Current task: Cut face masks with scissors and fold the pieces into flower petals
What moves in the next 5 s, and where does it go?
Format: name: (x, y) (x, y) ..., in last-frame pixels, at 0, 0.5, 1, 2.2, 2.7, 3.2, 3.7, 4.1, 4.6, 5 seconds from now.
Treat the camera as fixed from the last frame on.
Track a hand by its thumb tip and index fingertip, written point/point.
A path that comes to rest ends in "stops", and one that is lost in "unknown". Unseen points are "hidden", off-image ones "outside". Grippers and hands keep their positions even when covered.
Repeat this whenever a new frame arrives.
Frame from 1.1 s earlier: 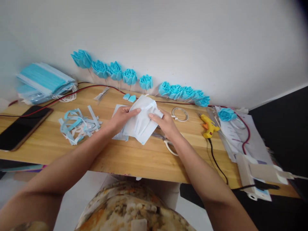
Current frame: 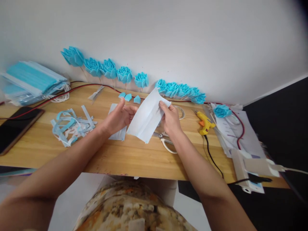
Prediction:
white and blue face mask with nose wire: (148, 117) (147, 104) (144, 101) (146, 101) (145, 105) (144, 104) (142, 105) (141, 105) (144, 107) (145, 110)
left hand: (127, 97)/(138, 113) (140, 114)/(139, 116) (134, 106)/(132, 111) (132, 105)/(131, 109) (131, 103)/(131, 109) (129, 102)/(129, 107) unknown
right hand: (160, 101)/(158, 102) (164, 100)/(164, 99) (164, 100)/(162, 100) (160, 100)/(158, 101) (165, 98)/(158, 101) (167, 97)/(160, 99) (164, 99)/(160, 101) (162, 100)/(159, 104) (167, 98)/(164, 100) (169, 96)/(166, 103)

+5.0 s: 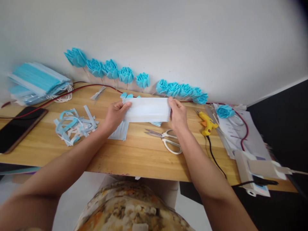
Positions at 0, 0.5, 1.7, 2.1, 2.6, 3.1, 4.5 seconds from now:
white and blue face mask with nose wire: (146, 110) (146, 111) (143, 104) (137, 129) (127, 111) (128, 111) (121, 106)
white-handled scissors: (163, 136) (163, 136) (163, 136) (163, 136) (163, 136) (164, 137) (196, 135)
right hand: (170, 96)/(167, 103) (170, 97)/(167, 105) (163, 100)/(162, 105) (150, 111)/(150, 114) (173, 143)/(167, 135) (162, 130)/(160, 123) (173, 131)/(171, 125)

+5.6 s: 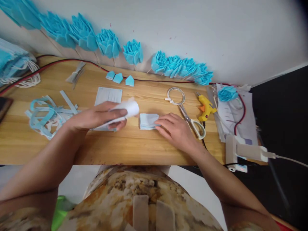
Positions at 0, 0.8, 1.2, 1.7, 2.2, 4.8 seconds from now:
white and blue face mask with nose wire: (118, 114) (136, 143) (135, 145) (134, 144) (134, 144) (131, 114)
white-handled scissors: (190, 121) (190, 121) (190, 121) (190, 121) (189, 125) (179, 119)
coil of silver wire: (176, 96) (176, 96) (176, 96) (171, 100) stops
left hand: (126, 114)/(132, 121) (134, 140)/(147, 141) (132, 140)/(146, 142) (131, 140)/(145, 142) (131, 140)/(147, 143) (134, 106)/(139, 108)
right hand: (156, 127)/(155, 125) (153, 125)/(149, 116) (169, 112)/(166, 107) (171, 109)/(171, 109) (189, 130)/(191, 122) unknown

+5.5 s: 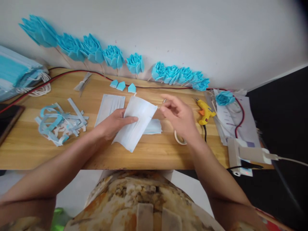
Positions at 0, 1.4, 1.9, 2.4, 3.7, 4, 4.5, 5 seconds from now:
white and blue face mask with nose wire: (135, 123) (130, 110) (131, 112) (131, 114) (131, 115) (132, 115) (130, 119) (131, 122)
white-handled scissors: (179, 130) (167, 114) (161, 116) (160, 117) (159, 117) (159, 117) (157, 120) (156, 120)
left hand: (142, 120)/(138, 119) (138, 105)/(132, 105) (139, 108)/(134, 109) (140, 109)/(135, 111) (140, 110)/(137, 111) (140, 108)/(137, 111) (142, 110)/(138, 112) (143, 113)/(141, 114)
right hand: (162, 109)/(159, 98) (168, 123)/(158, 111) (159, 126)/(151, 113) (157, 128)/(153, 119) (158, 126)/(150, 117) (158, 126)/(150, 119) (155, 131)/(153, 125) (153, 131)/(149, 123)

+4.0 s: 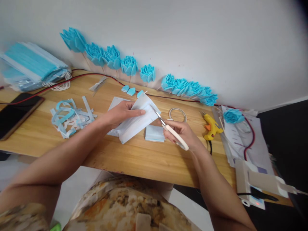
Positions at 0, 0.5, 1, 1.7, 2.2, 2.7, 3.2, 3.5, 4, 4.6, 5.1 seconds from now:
white and blue face mask with nose wire: (138, 119) (136, 122) (136, 125) (135, 125) (135, 124) (135, 126) (135, 127) (135, 127) (135, 126) (136, 129) (135, 129)
left hand: (147, 113)/(143, 115) (148, 115)/(144, 117) (149, 118)/(146, 119) (149, 118)/(147, 119) (149, 117)/(147, 118) (150, 120)/(147, 119) (150, 120)/(147, 120) (150, 119)/(148, 119) (149, 116)/(147, 118) (151, 121)/(148, 121) (150, 121)/(148, 122)
right hand: (163, 133)/(155, 125) (159, 137)/(157, 131) (157, 137)/(154, 129) (157, 137)/(151, 128) (157, 135)/(152, 127) (155, 138)/(154, 130) (156, 135)/(152, 127) stops

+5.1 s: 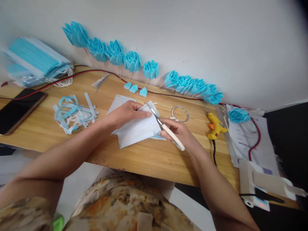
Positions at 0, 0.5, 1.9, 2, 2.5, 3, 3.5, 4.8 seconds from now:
white and blue face mask with nose wire: (138, 126) (139, 125) (153, 114) (156, 109) (145, 95) (148, 88) (137, 96) (137, 77)
white-handled scissors: (162, 125) (164, 125) (180, 115) (185, 113) (177, 112) (176, 112) (167, 116) (162, 117)
left hand: (154, 118)/(151, 119) (152, 111)/(149, 117) (149, 115)/(150, 110) (146, 110)/(147, 102) (134, 82)/(135, 83) (127, 76)/(145, 82) (148, 97)/(146, 92) (152, 99)/(147, 93)
right hand: (157, 134)/(152, 125) (158, 133)/(155, 125) (173, 119)/(170, 115) (178, 116)/(177, 115) (175, 114)/(169, 114) (176, 113)/(167, 115) (168, 120)/(157, 116) (159, 124)/(153, 116)

